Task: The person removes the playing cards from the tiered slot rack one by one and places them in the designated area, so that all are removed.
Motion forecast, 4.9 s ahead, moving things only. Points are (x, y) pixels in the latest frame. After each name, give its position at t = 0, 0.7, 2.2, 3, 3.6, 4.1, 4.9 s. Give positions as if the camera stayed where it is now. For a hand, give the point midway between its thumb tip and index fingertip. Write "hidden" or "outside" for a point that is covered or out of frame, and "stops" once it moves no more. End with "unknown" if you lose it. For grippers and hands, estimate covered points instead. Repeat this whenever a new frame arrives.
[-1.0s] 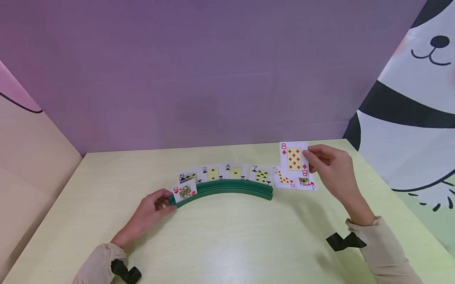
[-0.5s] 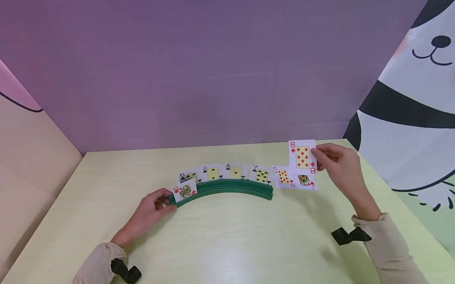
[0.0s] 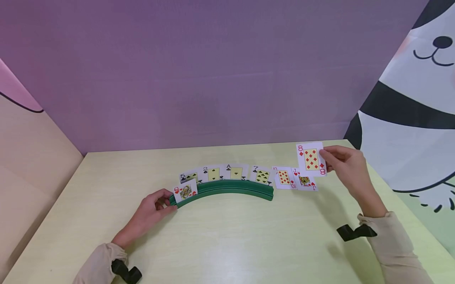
eight of diamonds playing card: (311, 159) (325, 166) (329, 177) (329, 179) stops
right hand: (325, 151) (337, 155) (340, 169) (340, 172) (342, 171) (341, 171) (333, 163)

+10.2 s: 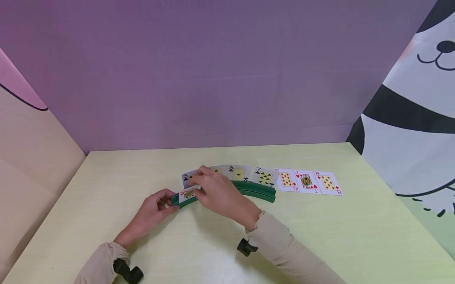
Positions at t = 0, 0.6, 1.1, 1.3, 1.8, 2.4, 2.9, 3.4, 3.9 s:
queen of hearts playing card: (188, 194) (188, 195) (189, 195) (189, 195) (188, 192) (195, 187) (215, 187) (234, 188) (252, 190)
right hand: (202, 188) (202, 190) (203, 190) (204, 190) (204, 188) (209, 182) (228, 178) (248, 180) (267, 187)

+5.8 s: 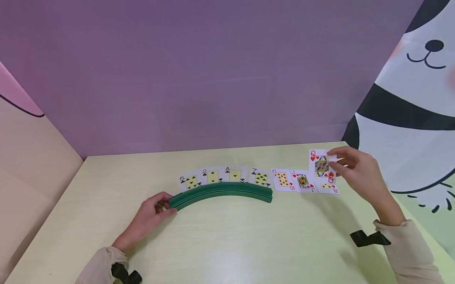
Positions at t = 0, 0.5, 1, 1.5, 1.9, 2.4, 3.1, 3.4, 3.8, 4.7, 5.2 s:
queen of hearts playing card: (322, 166) (335, 169) (345, 172) (348, 175) (351, 176) (352, 180) (351, 184) (348, 183) stops
right hand: (334, 159) (346, 159) (354, 161) (358, 163) (360, 165) (361, 168) (358, 174) (355, 178) (354, 179) (353, 181) (353, 173)

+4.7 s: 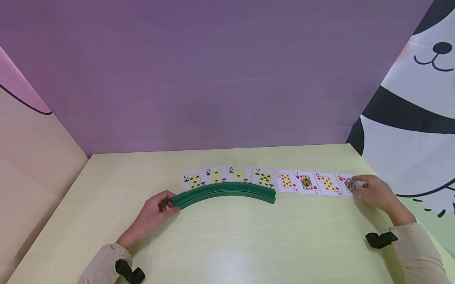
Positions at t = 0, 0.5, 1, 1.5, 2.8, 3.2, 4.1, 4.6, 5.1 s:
seven of clubs playing card: (265, 180) (265, 180) (265, 180) (265, 180) (265, 180) (265, 180) (266, 180) (272, 178) (277, 176)
right hand: (357, 183) (357, 175) (352, 169) (343, 167) (297, 175) (289, 177) (285, 179) (290, 175) (295, 173)

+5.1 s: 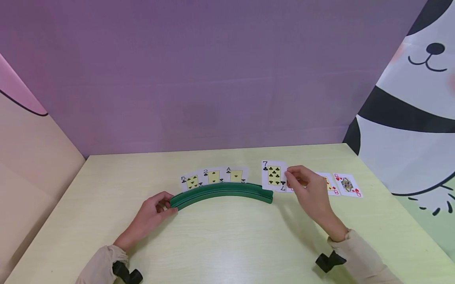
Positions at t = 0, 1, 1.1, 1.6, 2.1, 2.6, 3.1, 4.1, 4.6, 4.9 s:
seven of clubs playing card: (274, 176) (285, 177) (285, 178) (289, 189) (291, 195) (291, 204) (292, 207) (293, 209) stops
right hand: (292, 173) (302, 170) (302, 172) (305, 182) (306, 187) (306, 195) (307, 199) (307, 200) (308, 202) (308, 203)

